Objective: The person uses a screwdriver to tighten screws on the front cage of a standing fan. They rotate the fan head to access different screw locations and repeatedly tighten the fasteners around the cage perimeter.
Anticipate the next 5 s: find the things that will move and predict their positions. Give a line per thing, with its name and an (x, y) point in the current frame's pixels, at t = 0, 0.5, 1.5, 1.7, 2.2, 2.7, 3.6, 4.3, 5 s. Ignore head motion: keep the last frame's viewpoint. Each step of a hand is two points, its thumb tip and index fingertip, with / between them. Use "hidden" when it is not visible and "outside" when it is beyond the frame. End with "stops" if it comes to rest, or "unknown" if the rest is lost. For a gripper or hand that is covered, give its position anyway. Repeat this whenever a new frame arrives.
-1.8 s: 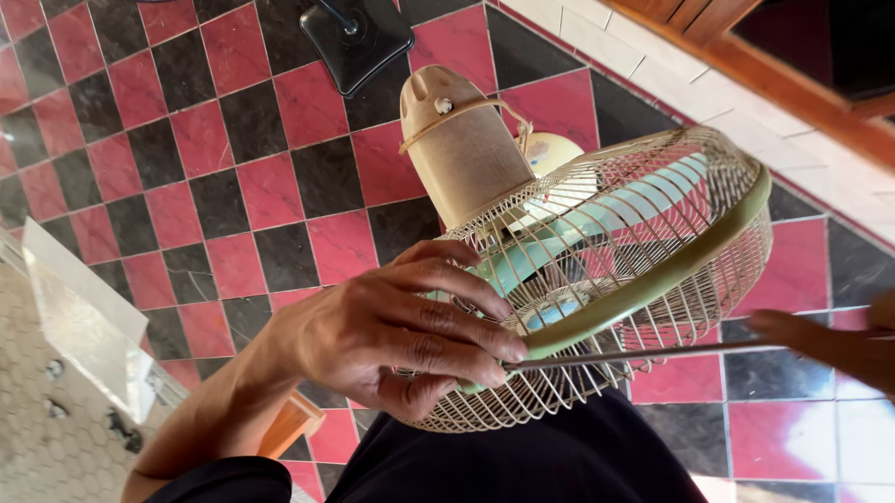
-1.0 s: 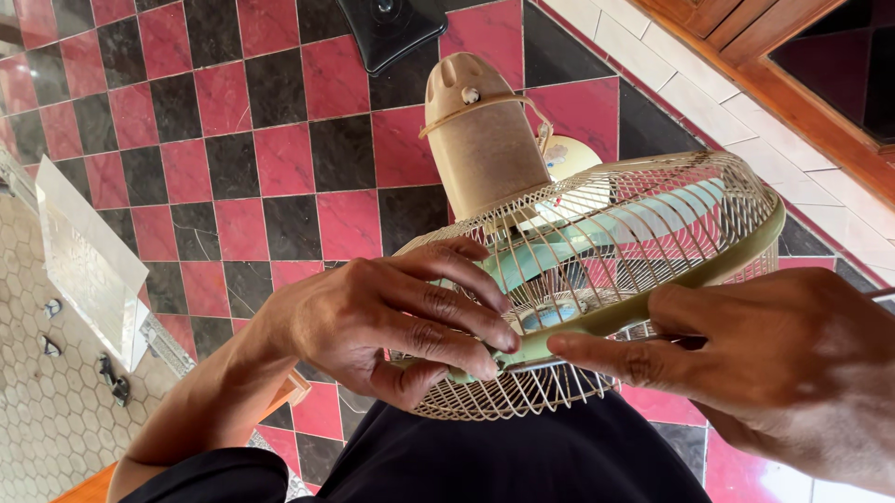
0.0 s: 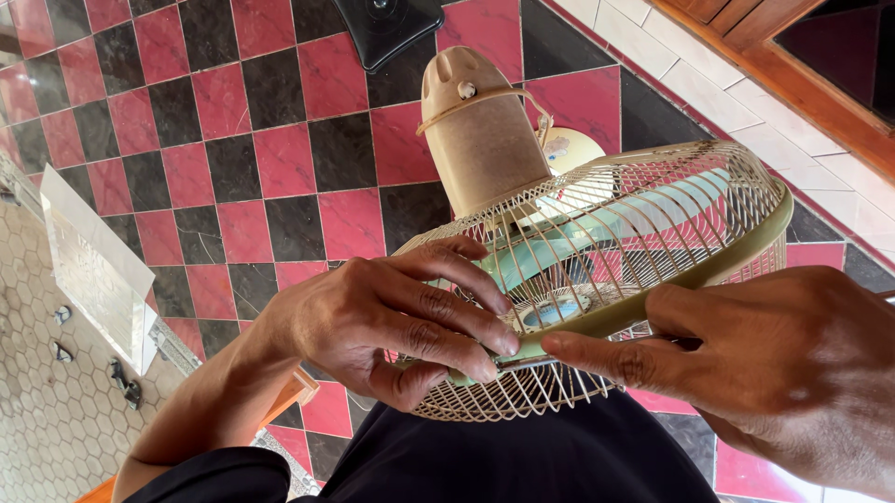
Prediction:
cream standing fan with green-rimmed wire cage: (573, 251) (573, 251) (577, 252) (574, 253) (571, 253) (563, 260) (452, 316) (466, 315) (523, 290)
long screwdriver with green handle: (755, 319) (757, 321) (761, 324) (763, 323) (760, 321) (757, 327) (785, 387) (788, 357) (784, 381)
left hand: (459, 376)/(482, 378) (460, 371)/(481, 380) (462, 372)/(483, 377) (461, 372)/(483, 380) (459, 369)/(482, 379) (454, 378)/(477, 380) (434, 383)/(462, 375) (429, 378)/(456, 366) (441, 370)/(465, 362)
right hand: (664, 387)/(571, 344) (641, 383)/(557, 346) (647, 376)/(560, 344) (650, 379)/(560, 341) (650, 379)/(568, 343) (678, 369)/(558, 336) (674, 370)/(582, 338) (661, 357)/(548, 331) (681, 392)/(564, 338)

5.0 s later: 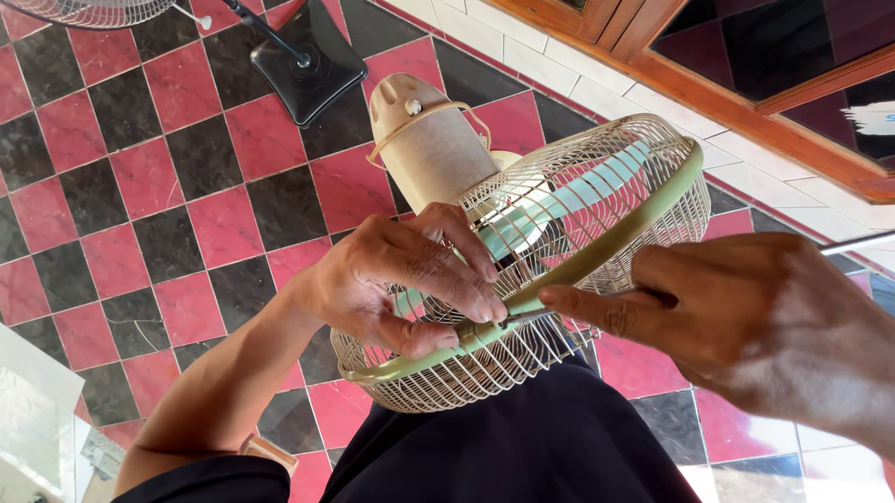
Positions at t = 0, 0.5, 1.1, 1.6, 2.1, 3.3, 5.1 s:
cream standing fan with green-rimmed wire cage: (515, 240) (516, 237) (514, 237) (519, 240) (513, 249) (509, 260) hidden
long screwdriver with green handle: (741, 268) (742, 249) (738, 257) (746, 268) (751, 287) (756, 264) (302, 485)
right hand: (664, 312)/(556, 286) (661, 310)/(552, 286) (645, 312)/(547, 281) (639, 307)/(543, 283) (633, 315)/(544, 290) (642, 310)/(548, 287) (314, 476)/(338, 426)

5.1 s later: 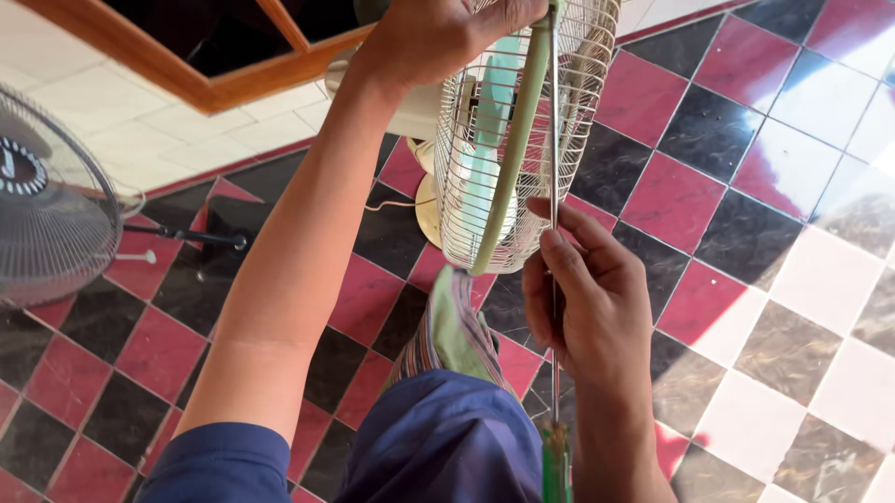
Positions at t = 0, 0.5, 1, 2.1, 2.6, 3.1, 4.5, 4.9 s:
cream standing fan with green-rimmed wire cage: hidden (481, 124) (473, 95) (474, 57) (478, 47) (470, 50) (464, 157) (463, 160)
long screwdriver with green handle: (555, 272) (511, 257) (496, 263) (484, 270) (483, 253) (472, 253) (485, 347) (466, 370)
right hand: (556, 235)/(533, 205) (515, 220)/(504, 190) (526, 214)/(487, 203) (511, 228)/(472, 216) (522, 180)/(484, 167) (496, 172)/(483, 154) (494, 463)/(462, 394) (476, 485)/(423, 441)

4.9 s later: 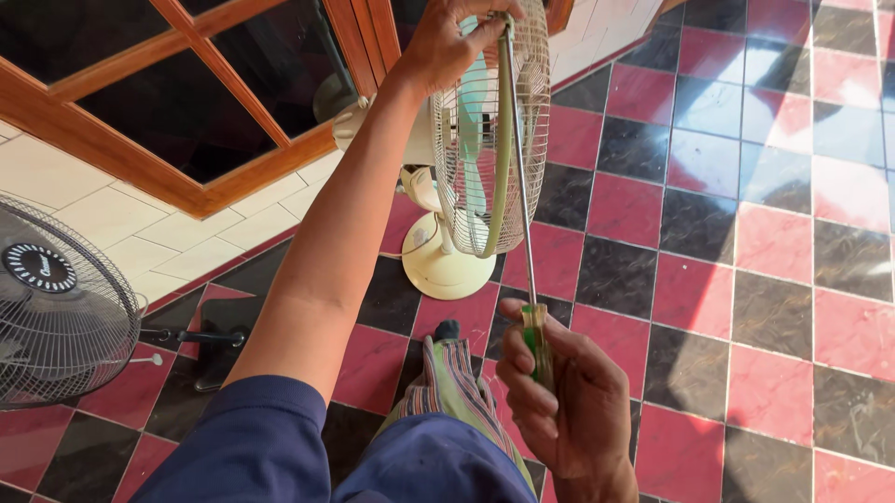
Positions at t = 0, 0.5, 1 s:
left hand: (501, 25)/(514, 15) (503, 26)/outside (504, 31)/(497, 26)
right hand: (560, 318)/(509, 301) (555, 328)/(519, 330) (520, 337)/(520, 330)

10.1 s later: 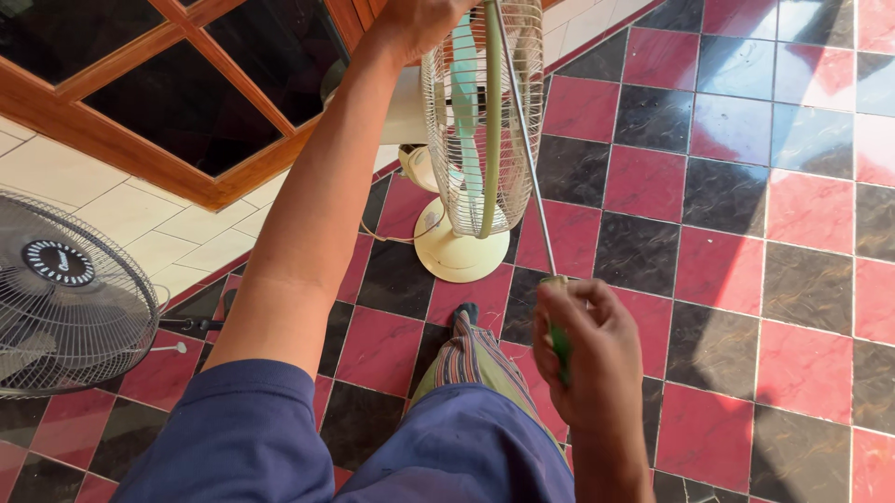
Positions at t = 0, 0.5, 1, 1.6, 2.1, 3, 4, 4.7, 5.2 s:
cream standing fan with green-rimmed wire cage: (464, 119) (462, 118) (462, 118) (461, 114) (461, 111) outside outside outside outside
long screwdriver with green handle: (538, 200) (520, 196) (514, 190) (527, 189) (526, 183) outside outside outside outside
right hand: (552, 284)/(542, 291) (536, 284)/(523, 289) (530, 279)/(511, 290) (551, 257)/(509, 269) (555, 259)/(514, 249) outside outside outside outside

